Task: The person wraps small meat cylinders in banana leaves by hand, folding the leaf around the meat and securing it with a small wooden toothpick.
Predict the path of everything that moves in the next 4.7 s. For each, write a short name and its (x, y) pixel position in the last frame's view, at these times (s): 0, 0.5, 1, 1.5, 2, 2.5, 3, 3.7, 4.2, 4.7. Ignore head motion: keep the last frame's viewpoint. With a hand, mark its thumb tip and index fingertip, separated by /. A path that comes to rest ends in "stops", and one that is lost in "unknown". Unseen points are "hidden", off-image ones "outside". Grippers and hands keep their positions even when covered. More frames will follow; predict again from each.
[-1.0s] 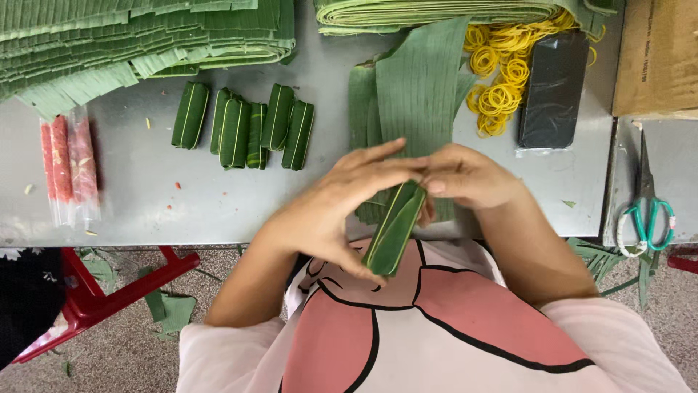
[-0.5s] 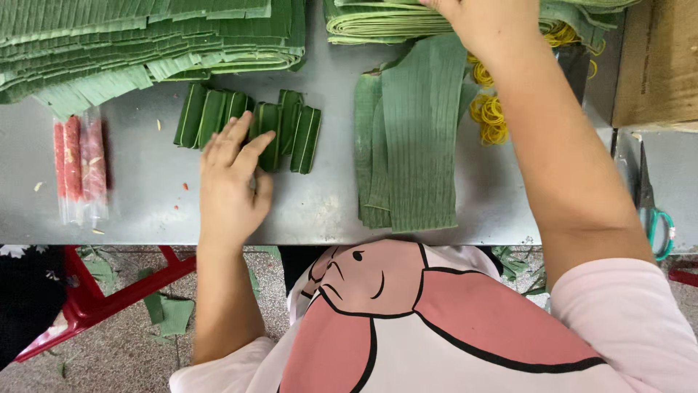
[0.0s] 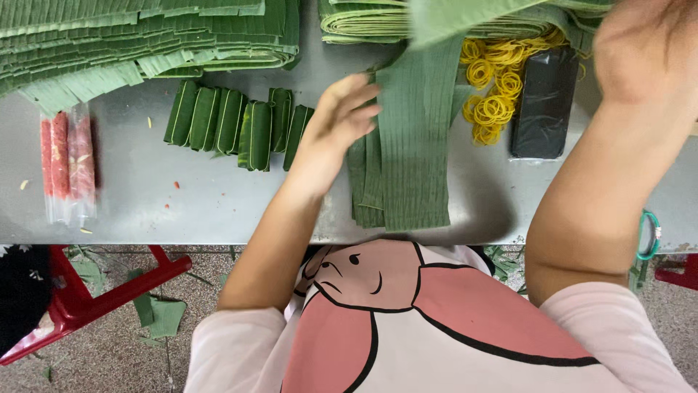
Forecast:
large banana leaf sheet: (491, 15) (485, 57) (494, 26) (439, 63) (320, 38) (427, 84) (451, 76) (426, 131) (404, 176) (404, 176)
narrow banana leaf strip: hidden hidden hidden hidden hidden hidden hidden (370, 98) (346, 92) (315, 78)
left hand: (359, 118)/(361, 79) (371, 46)/(379, 39) (267, 24)/(293, 13) (361, 52)/(369, 43) (267, 15)/(290, 47) (363, 67)/(374, 58) (337, 87)/(343, 75) (389, 133)/(370, 91) (323, 145)/(315, 97) (291, 58)/(318, 35)
right hand: outside (505, 77)/(491, 70) (523, 105)/(510, 130) (467, 97)/(451, 102) (564, 132)/(546, 161) (475, 126)/(456, 116) (465, 160)/(453, 177) (527, 240)/(520, 209) (434, 121)/(448, 83) unknown

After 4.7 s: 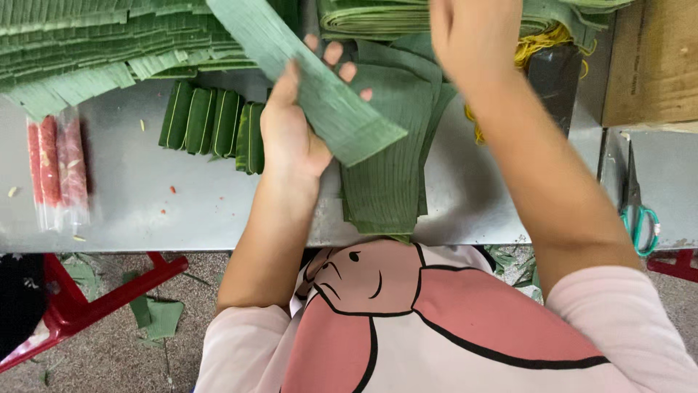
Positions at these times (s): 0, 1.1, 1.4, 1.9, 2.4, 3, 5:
narrow banana leaf strip: (311, 82) (313, 42) (304, 41) hidden hidden hidden (360, 76)
large banana leaf sheet: hidden (445, 70) (413, 58) (442, 80) (419, 68) (531, 98) (386, 190)
left hand: (286, 62)/(313, 37) (367, 67)/(366, 60) (306, 53)/(304, 45) (383, 86)/(385, 76) (285, 49)/(298, 52) (401, 171)/(372, 96) (351, 51)/(375, 34)

